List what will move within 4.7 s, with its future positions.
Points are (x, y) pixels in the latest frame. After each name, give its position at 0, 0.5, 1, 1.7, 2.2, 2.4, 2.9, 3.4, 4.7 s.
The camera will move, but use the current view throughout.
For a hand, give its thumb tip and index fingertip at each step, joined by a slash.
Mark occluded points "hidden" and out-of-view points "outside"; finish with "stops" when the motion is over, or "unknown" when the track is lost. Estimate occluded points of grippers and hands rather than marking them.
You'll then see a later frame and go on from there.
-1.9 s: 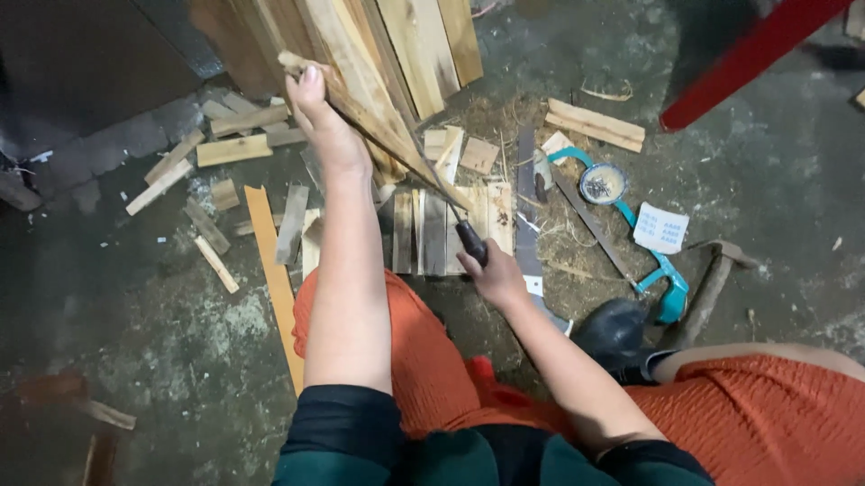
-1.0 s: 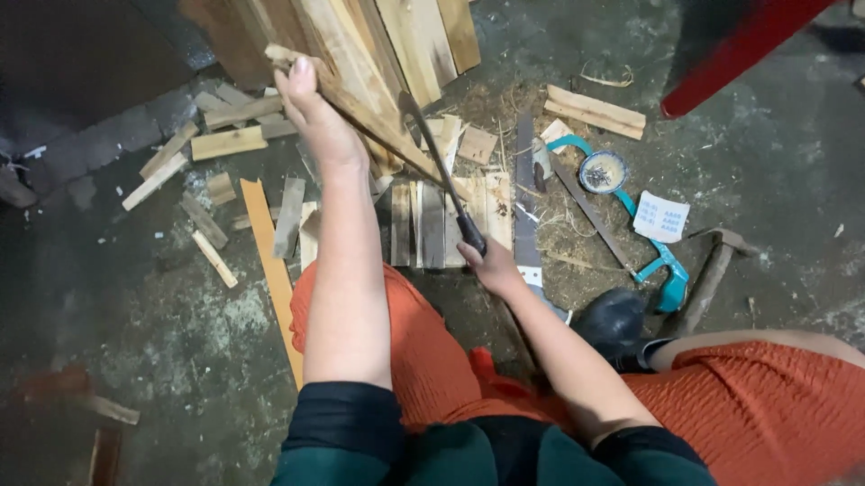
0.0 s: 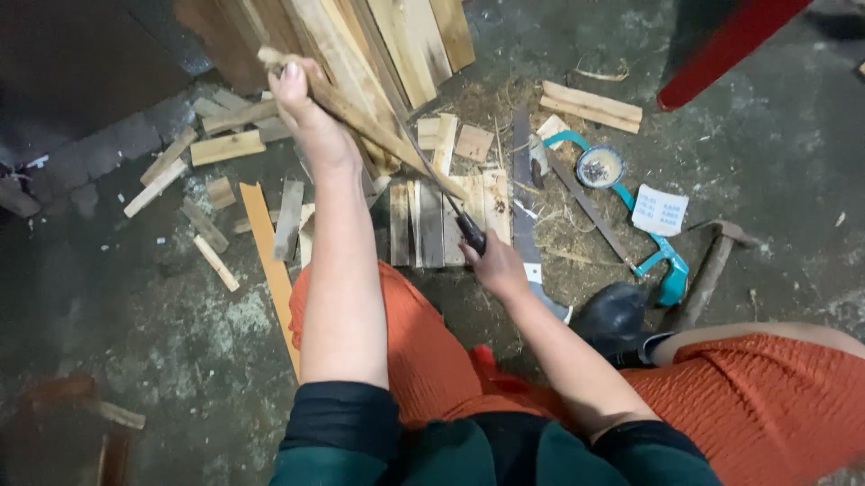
long wooden slat: (362, 124) (357, 126) (355, 128) (356, 120) (347, 118) (346, 119) (336, 112) (350, 113) (331, 141)
curved billhook knife: (468, 227) (469, 227) (468, 232) (481, 233) (478, 242) (474, 239) (471, 239) (471, 236) (458, 248)
left hand: (293, 74)/(312, 71) (289, 77)/(308, 72) (278, 78)/(298, 78) (280, 68)/(303, 68) (271, 72)/(288, 54) (262, 72)/(289, 68) (250, 77)/(281, 73) (276, 71)/(306, 76) (200, 87)/(230, 74)
right hand: (461, 245)/(482, 248) (469, 251)/(488, 252) (467, 253)/(485, 257) (479, 250)/(497, 256) (476, 256)/(477, 268) (470, 254)/(490, 259) (464, 256)/(469, 266) (469, 253)/(483, 254) (456, 264)/(473, 264)

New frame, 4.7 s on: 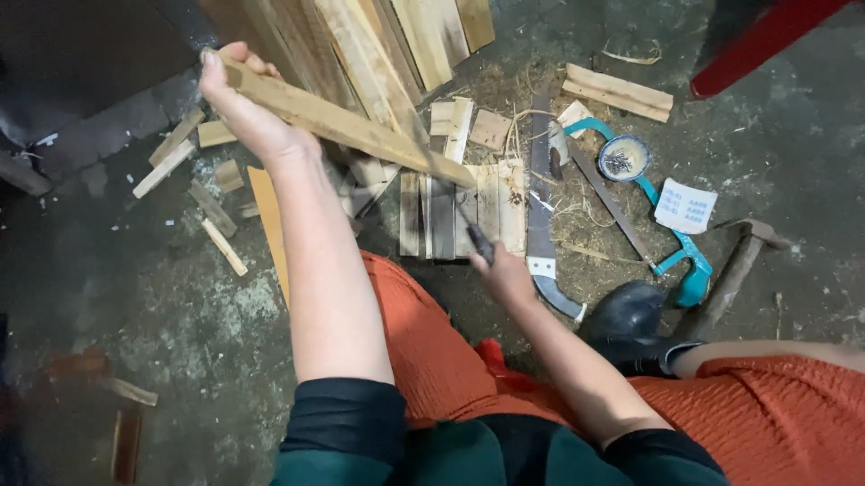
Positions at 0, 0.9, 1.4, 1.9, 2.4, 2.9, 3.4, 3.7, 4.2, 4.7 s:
long wooden slat: (343, 126) (346, 124) (342, 128) (344, 131) (343, 134) (348, 136) (358, 138) (355, 143) (332, 130) (419, 119)
curved billhook knife: (476, 236) (460, 234) (463, 230) (466, 234) (465, 241) (459, 239) (483, 235) (483, 238) (518, 241) (515, 259)
left hand: (206, 68)/(238, 54) (218, 71)/(242, 59) (214, 74)/(238, 72) (224, 83)/(248, 78) (220, 82)/(245, 79) (240, 86)/(261, 71) (249, 91)/(273, 76) (243, 97)/(266, 86) (244, 90)/(244, 56) (200, 108)/(226, 48)
right hand: (472, 253)/(491, 253) (459, 254)/(477, 255) (464, 252)/(483, 248) (463, 251)/(482, 254) (463, 253)/(479, 258) (455, 257)/(475, 255) (479, 255)/(502, 258) (478, 254)/(495, 261) (512, 255)/(529, 256) (556, 143)/(532, 128)

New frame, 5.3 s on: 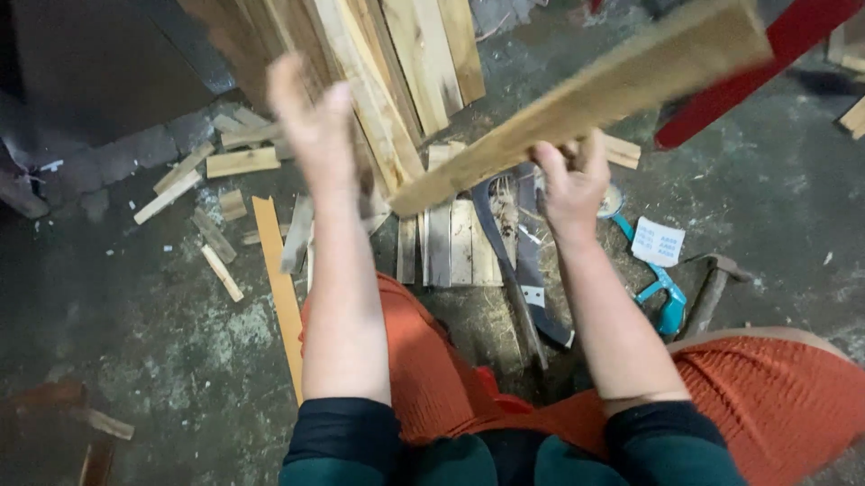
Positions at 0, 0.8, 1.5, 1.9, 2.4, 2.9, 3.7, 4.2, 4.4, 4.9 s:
long wooden slat: (574, 111) (391, 148) (367, 155) (371, 158) (376, 157) (370, 162) (369, 164) (370, 162) (372, 158) (376, 168)
curved billhook knife: (508, 277) (499, 256) (427, 247) (443, 245) (434, 247) (459, 248) (452, 254) (429, 254) (420, 255) (428, 256)
left hand: (345, 91)/(295, 52) (353, 86)/(319, 66) (259, 98)/(289, 71) (280, 111)/(291, 83) (283, 113)/(299, 85) (267, 118)/(282, 91) (269, 121)/(283, 95) (274, 115)/(282, 83) (288, 114)/(269, 70) (296, 127)/(290, 79)
right hand: (542, 148)/(559, 125) (497, 274)/(509, 247) (419, 256)/(429, 256) (444, 253)/(452, 263) (431, 248)/(437, 261) (455, 250)/(460, 250) (449, 257)/(459, 266) (424, 263)/(437, 264) (414, 264)/(424, 267) (425, 264)/(435, 270)

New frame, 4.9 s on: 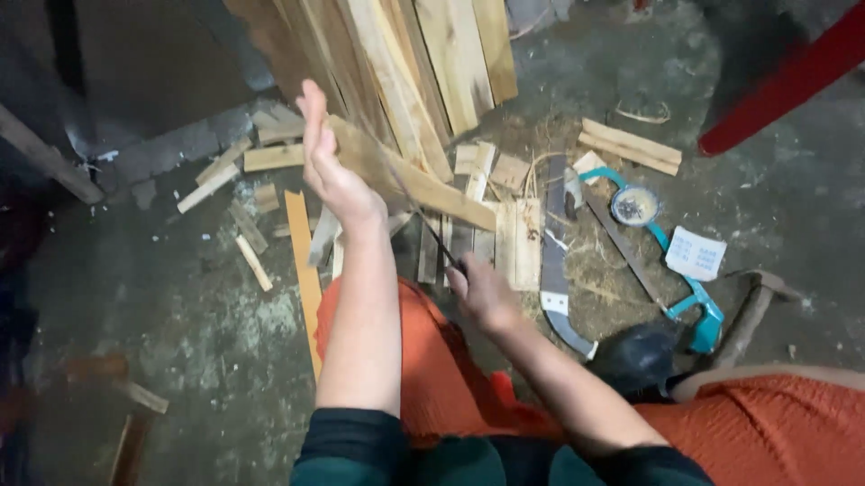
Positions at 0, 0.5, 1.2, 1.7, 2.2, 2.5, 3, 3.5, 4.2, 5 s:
long wooden slat: (406, 178) (413, 168) (386, 166) (418, 132) (415, 92) (416, 74) (408, 76) (407, 96) (415, 115) (403, 102)
curved billhook knife: (456, 265) (481, 257) (519, 270) stops
bunch of thin wood shavings: (537, 178) (537, 178) (537, 178) (543, 138) (538, 110) (528, 104) (530, 114) (550, 128) (542, 181) (548, 186)
left hand: (326, 139)/(321, 90) (335, 127)/(332, 74) (296, 115)/(268, 81) (389, 97)/(367, 64) (393, 89)/(364, 46) (391, 75)/(363, 45) (396, 82)/(369, 48) (396, 88)/(365, 46) (405, 86)/(377, 47) (381, 70)/(356, 28)
right hand: (452, 272)/(463, 277) (476, 265)/(486, 267) (518, 283)/(524, 272) (535, 188)/(544, 194) (536, 166)/(557, 155) (534, 160)/(543, 157) (524, 182)/(553, 150) (573, 184)/(576, 178) (541, 218)/(545, 189) (558, 240)/(563, 233)

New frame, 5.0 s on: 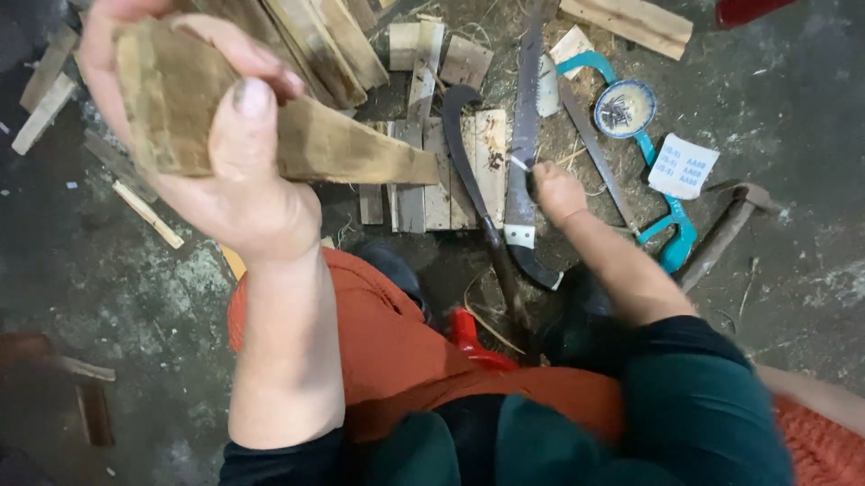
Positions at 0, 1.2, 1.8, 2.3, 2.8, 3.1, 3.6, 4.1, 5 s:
long wooden slat: (304, 138) (321, 190) (321, 184) (371, 188) (354, 170) (355, 173) (333, 155) (321, 153) (301, 177)
curved billhook knife: (488, 227) (488, 227) (488, 227) (488, 227) (488, 227) (488, 227) (488, 227) (488, 227) (507, 205)
sandpaper piece with white printed back: (681, 167) (681, 167) (681, 167) (681, 167) (681, 167) (681, 167) (681, 167) (698, 149) hidden
bunch of thin wood shavings: (541, 175) (479, 327) (538, 281) (805, 405) outside outside hidden hidden hidden
left hand: (243, 77)/outside (257, 93)/(159, 51) (247, 88)/(136, 4) (301, 82)/(228, 15) (262, 74)/(190, 16) (274, 78)/(194, 14) (240, 75)/outside (200, 72)/(127, 7) (203, 88)/(120, 36)
right hand: (536, 183)/(542, 176) (478, 304)/(469, 293) (505, 218)/(495, 217) (750, 366)/(751, 350) (640, 401)/(632, 381) outside (662, 186)/(665, 163) (677, 160)/(692, 157) (497, 210)/(518, 212)

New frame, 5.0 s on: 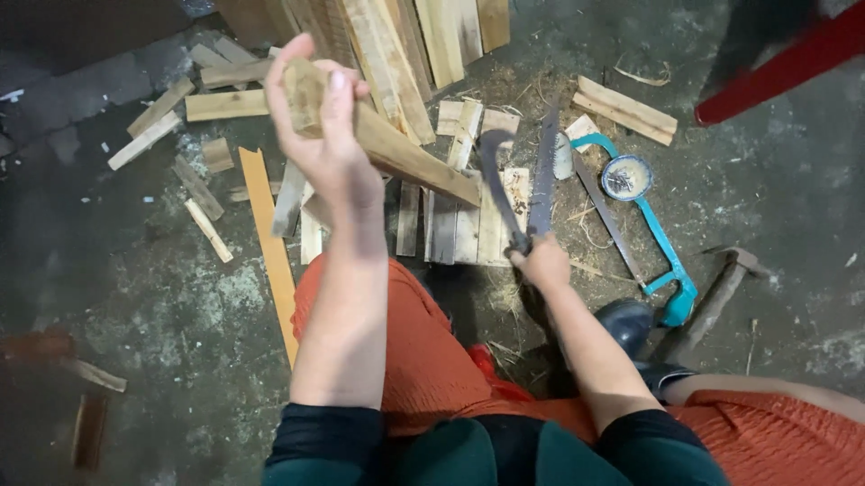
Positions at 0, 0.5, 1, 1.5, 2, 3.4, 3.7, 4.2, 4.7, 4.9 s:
long wooden slat: (389, 149) (382, 163) (384, 141) (396, 131) hidden (397, 144) (388, 123) (409, 149) (400, 162) (390, 150)
curved billhook knife: (522, 246) (553, 221) stops
sandpaper piece with white printed back: hidden hidden (476, 120) (436, 151) hidden (478, 182) (449, 143) (466, 141) (486, 201) (443, 149)
left hand: (344, 80)/(312, 41) (367, 86)/(327, 49) (340, 56)/(319, 12) (374, 38)/(366, 6) (499, 47)/outside (362, 84)/(367, 33) (356, 82)/(368, 30) (320, 78)/(341, 75) (327, 88)/(344, 74) (345, 102)/(364, 36)
right hand: (512, 251)/(531, 256) (544, 225)/(576, 217) (495, 145)/(527, 92) (450, 177)/(443, 147) (489, 132)/(471, 112) (480, 186)/(478, 184) (438, 183)/(435, 149) (475, 166)/(461, 165) (488, 204)/(478, 213) (449, 192)/(428, 162)

